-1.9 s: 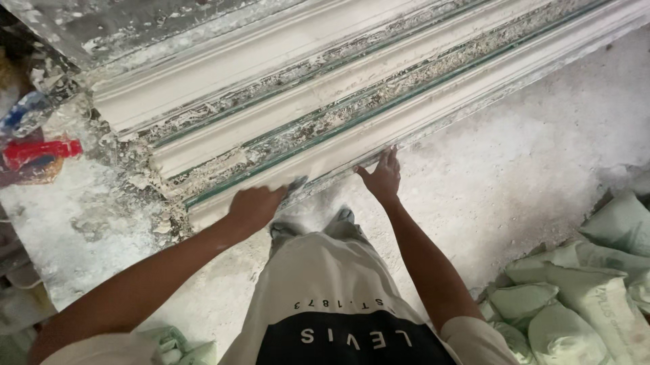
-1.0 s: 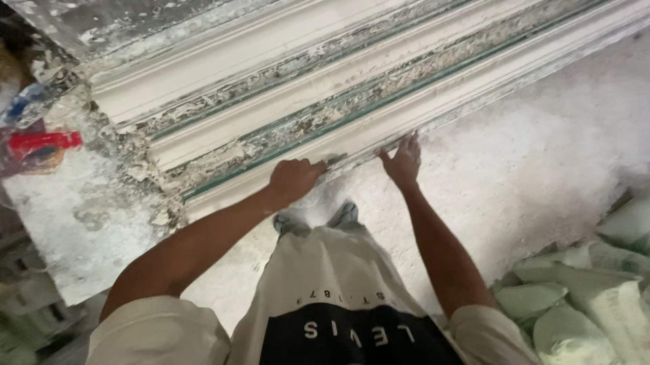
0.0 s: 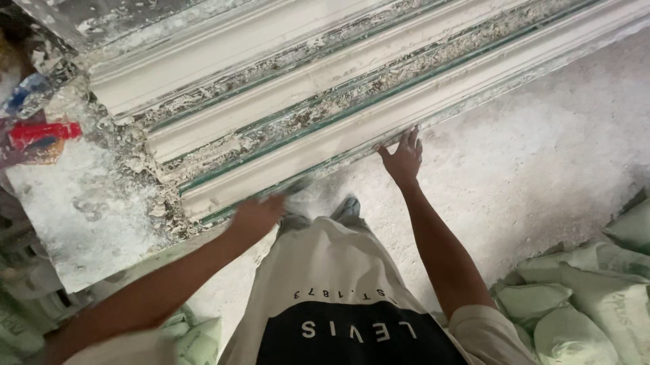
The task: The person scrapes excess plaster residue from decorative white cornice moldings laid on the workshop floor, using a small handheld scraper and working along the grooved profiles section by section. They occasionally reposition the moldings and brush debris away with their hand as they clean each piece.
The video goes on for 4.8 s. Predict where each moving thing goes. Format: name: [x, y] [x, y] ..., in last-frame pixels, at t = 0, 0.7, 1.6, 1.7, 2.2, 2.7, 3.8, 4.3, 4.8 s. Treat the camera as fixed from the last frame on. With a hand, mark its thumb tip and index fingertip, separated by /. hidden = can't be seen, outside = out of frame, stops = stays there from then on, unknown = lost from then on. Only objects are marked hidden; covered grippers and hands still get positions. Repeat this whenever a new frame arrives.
small metal scraper: [295, 189] [369, 149] [344, 152] [336, 156] [367, 142] [391, 133] [390, 131] [406, 119] [460, 104]
left hand: [281, 203]/[289, 188] [342, 169]/[344, 165] [325, 172]/[332, 153] [322, 175]/[331, 157] [350, 154]/[357, 146] [371, 146]/[373, 146] [372, 143]/[379, 133] [382, 134]/[389, 125] [431, 125]/[434, 116]
right hand: [370, 143]/[411, 120] [385, 145]/[407, 121] [403, 131]/[437, 110] [399, 131]/[434, 110] [401, 134]/[436, 113] [405, 135]/[442, 113] [426, 124]/[459, 107] [424, 125]/[455, 107] [431, 132]/[455, 110]

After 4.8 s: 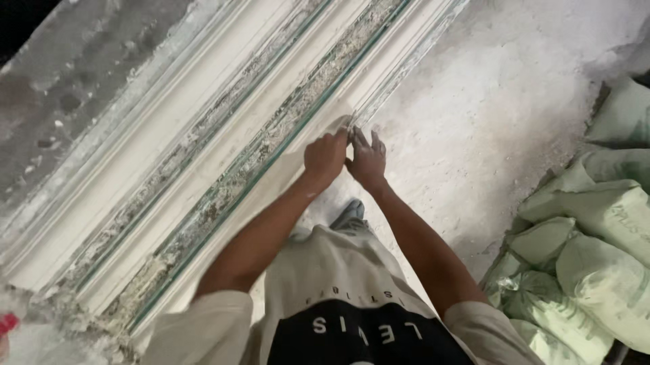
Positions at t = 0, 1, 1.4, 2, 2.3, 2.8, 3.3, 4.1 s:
small metal scraper: [348, 125] [326, 143] [341, 122] [345, 121] [343, 117] [386, 65] [330, 131] [399, 57]
left hand: [332, 156]/[332, 145] [305, 176]/[310, 161] [327, 151]/[327, 146] [339, 139]/[338, 130] [337, 137]/[336, 130] [376, 90]/[370, 92] [327, 141]/[328, 136] [395, 70]/[392, 72]
right hand: [338, 158]/[350, 129] [337, 155]/[347, 127] [337, 154]/[343, 129] [353, 123]/[367, 92] [369, 104]/[380, 80] [376, 107]/[377, 84] [384, 111]/[377, 86] [418, 58]/[428, 30]

